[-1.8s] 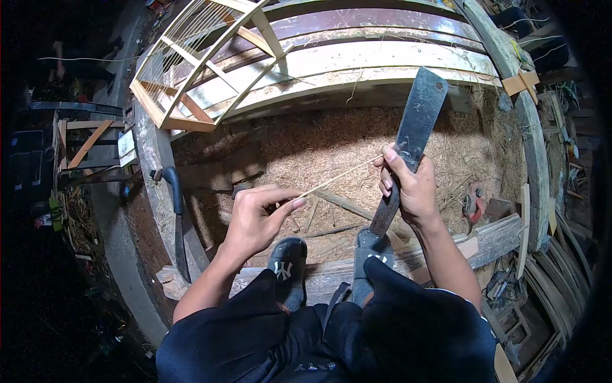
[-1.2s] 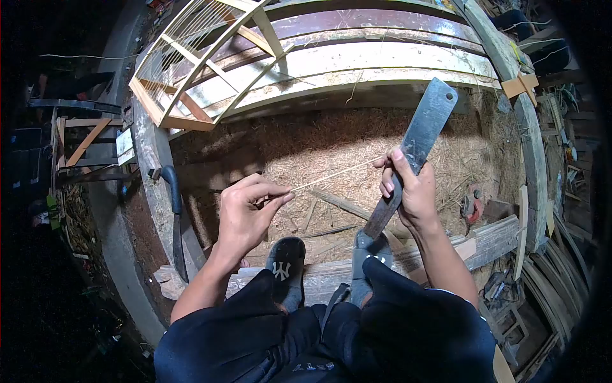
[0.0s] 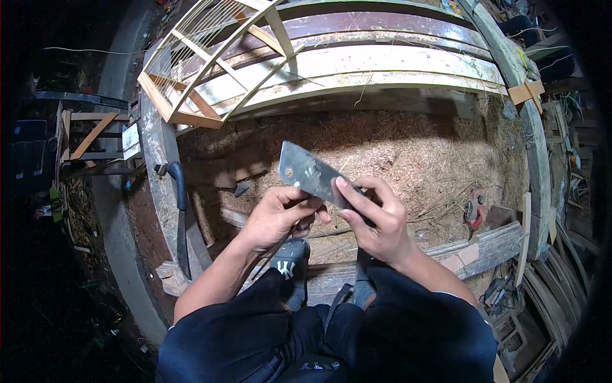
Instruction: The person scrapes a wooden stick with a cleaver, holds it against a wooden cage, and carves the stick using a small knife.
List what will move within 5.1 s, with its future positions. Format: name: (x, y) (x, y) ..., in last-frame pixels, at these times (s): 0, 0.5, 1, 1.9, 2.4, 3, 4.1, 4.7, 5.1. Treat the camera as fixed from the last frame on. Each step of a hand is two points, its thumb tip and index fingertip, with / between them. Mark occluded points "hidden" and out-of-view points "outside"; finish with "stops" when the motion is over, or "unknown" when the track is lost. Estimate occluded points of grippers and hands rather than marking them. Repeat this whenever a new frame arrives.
metal cleaver: (339, 191) (332, 200) (329, 199) (338, 191) (332, 200) (375, 163) (350, 180) (342, 189) (342, 197)
thin wooden stick: (296, 224) (303, 222) (303, 222) (305, 223) (305, 223) (310, 221) stops
left hand: (318, 200)/(328, 200) (320, 209)/(331, 184) (320, 210)/(327, 206) (325, 211)/(334, 208) (322, 209)/(327, 210) (325, 206)/(337, 183) (324, 210)/(336, 192) (328, 211)/(339, 196) (328, 213)/(339, 196)
right hand: (342, 213)/(338, 180) (336, 222)/(329, 193) (339, 213)/(334, 182) (346, 204)/(344, 171) (339, 222)/(332, 190) (373, 184)/(370, 173) (362, 194)/(357, 182) (362, 198)/(358, 185) (362, 200)/(357, 186)

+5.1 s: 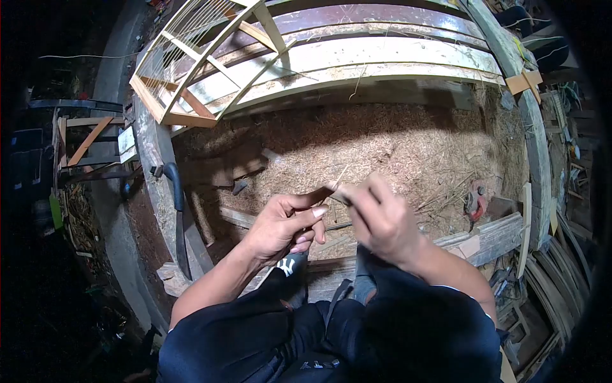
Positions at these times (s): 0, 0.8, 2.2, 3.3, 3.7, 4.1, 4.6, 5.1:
metal cleaver: (337, 192) (329, 193) (354, 166) (349, 186) (401, 161) (389, 163) (406, 140) (329, 197)
thin wooden stick: (305, 222) (304, 224) (307, 225) (303, 224) (311, 225) (312, 227) (323, 212) (317, 210)
left hand: (323, 210)/(334, 191) (324, 213)/(334, 196) (325, 210)/(339, 196) (319, 202)/(333, 214) (329, 211)/(339, 217) (333, 215)/(344, 214) (329, 212)/(342, 204) (323, 207)/(333, 209)
right hand: (358, 195)/(352, 181) (352, 206)/(344, 193) (369, 179)/(364, 165) (358, 195)/(353, 184) (378, 164)/(375, 167) (365, 173)/(365, 182) (406, 155)/(402, 136) (354, 205)/(348, 200)

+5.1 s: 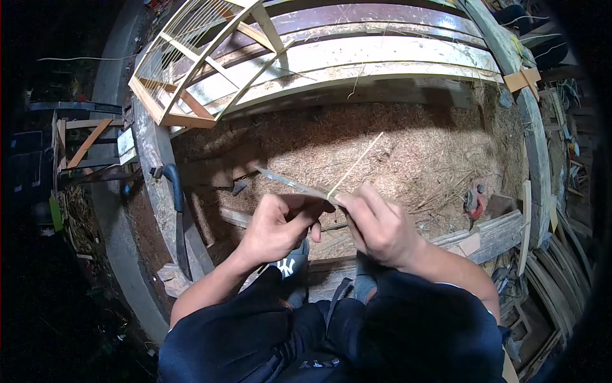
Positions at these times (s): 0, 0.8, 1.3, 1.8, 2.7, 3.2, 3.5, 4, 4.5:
metal cleaver: (328, 196) (354, 179) (365, 152) (354, 173) (368, 153) (341, 196) (345, 196) (336, 199) (361, 165)
thin wooden stick: (317, 209) (318, 204) (318, 203) (318, 201) (319, 200) (325, 201) (327, 205) (327, 204) (326, 198)
right hand: (353, 204)/(347, 198) (367, 190)/(363, 180) (378, 174)/(371, 163) (363, 190)/(355, 186) (373, 173)/(368, 166) (362, 199)/(356, 193) (359, 199)/(356, 194) (355, 207)/(352, 201) (373, 183)/(366, 172)

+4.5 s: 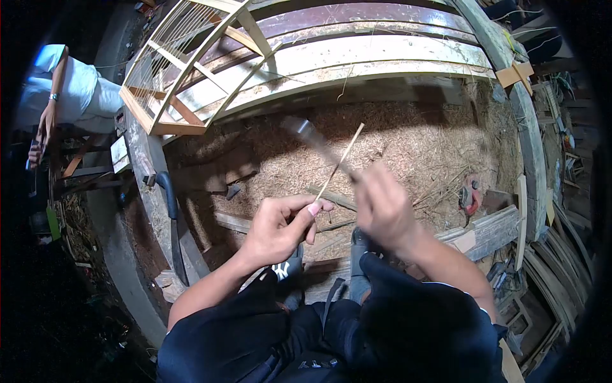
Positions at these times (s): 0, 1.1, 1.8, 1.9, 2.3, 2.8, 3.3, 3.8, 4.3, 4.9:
metal cleaver: (348, 169) (357, 154) (327, 203) (356, 155) (349, 168) (358, 146) (412, 127) (378, 132) (356, 133) (366, 76)
thin wooden stick: (314, 203) (318, 207) (315, 207) (312, 204) (310, 208) (309, 210) (296, 205) (289, 205) (269, 178) (233, 117)
left hand: (316, 206)/(328, 209) (321, 209)/(331, 215) (314, 208)/(325, 216) (314, 209)/(325, 218) (315, 212)/(324, 207) (316, 216)/(322, 211) (299, 210)/(307, 202) (294, 213)/(298, 200) (281, 170)/(288, 154) (242, 107)/(249, 105)
right hand: (361, 186)/(354, 176) (367, 171)/(366, 169) (352, 208)/(345, 203) (368, 175)/(362, 169) (365, 186)/(361, 180) (368, 166)/(368, 160) (392, 114)/(392, 127) (352, 134)/(347, 147) (354, 106)/(348, 115) (363, 68)/(359, 67)

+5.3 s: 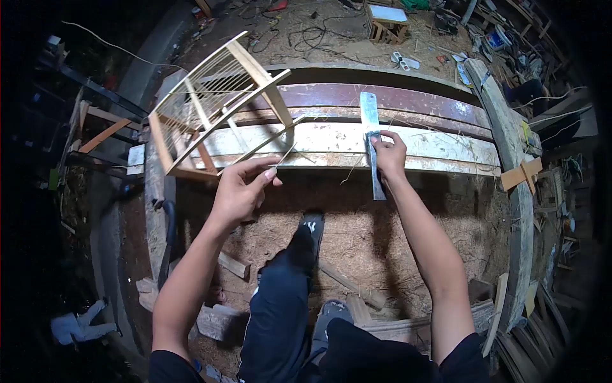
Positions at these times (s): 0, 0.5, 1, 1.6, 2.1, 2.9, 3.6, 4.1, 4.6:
metal cleaver: (374, 144) (373, 119) (371, 114) stops
thin wooden stick: (262, 183) (291, 140) (315, 88) (421, 74) (444, 63) (413, 75) (230, 124) (198, 130) (187, 122)
small dark-handled knife: (484, 80) (484, 80) (484, 80) (484, 80) (484, 81) (473, 120) (315, 94) (291, 88) (305, 61)
left hand: (272, 172)/(278, 160) (297, 133)/(303, 128) (329, 82)/(335, 81) (427, 75)/(426, 75) (449, 63)/(445, 63) (417, 68)/(419, 73) (231, 115)/(237, 109) (204, 115)/(208, 107) (200, 109)/(202, 104)
right hand: (372, 140)/(378, 134) (375, 121)/(379, 113) (432, 105)/(433, 98) (495, 89)/(493, 85) (496, 75)/(488, 67) (471, 104)/(470, 106) (277, 96)/(277, 103) (254, 94)/(258, 99) (275, 65)/(278, 70)

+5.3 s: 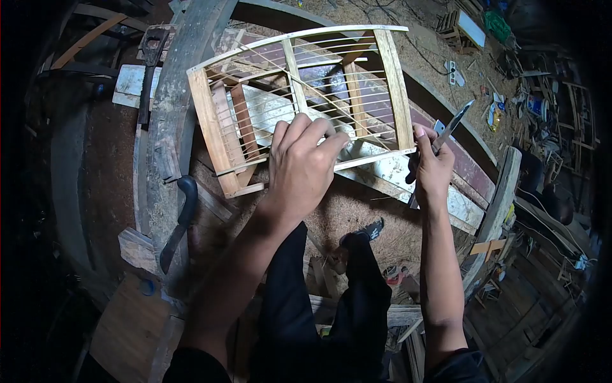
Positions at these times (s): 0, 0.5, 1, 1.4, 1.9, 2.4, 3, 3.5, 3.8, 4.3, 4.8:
thin wooden stick: (301, 151) (302, 151) (310, 156) (309, 151) (313, 151) (325, 161) (314, 180) (376, 228) (370, 253) (369, 305) (362, 314)
small dark-handled knife: (439, 143) (439, 142) (439, 143) (438, 145) (438, 144) (434, 138) (444, 177) (426, 227) (406, 252) (405, 299) (404, 301)
left hand: (338, 144)/(342, 138) (339, 142)/(343, 136) (339, 148)/(348, 140) (346, 142)/(349, 137) (351, 144)/(352, 141) (355, 146)/(353, 142) (345, 168)/(345, 161) (388, 226)/(405, 207) (390, 247)/(399, 230) (389, 298)/(400, 280) (388, 303)/(396, 281)
right hand: (419, 128)/(411, 127) (418, 127)/(410, 127) (416, 129)/(408, 128) (416, 128)/(408, 126) (416, 128)/(407, 129) (416, 128)/(408, 125) (452, 175)/(436, 154) (422, 229)/(423, 210) (407, 248)/(408, 231) (398, 295)/(409, 292) (395, 296)/(405, 297)

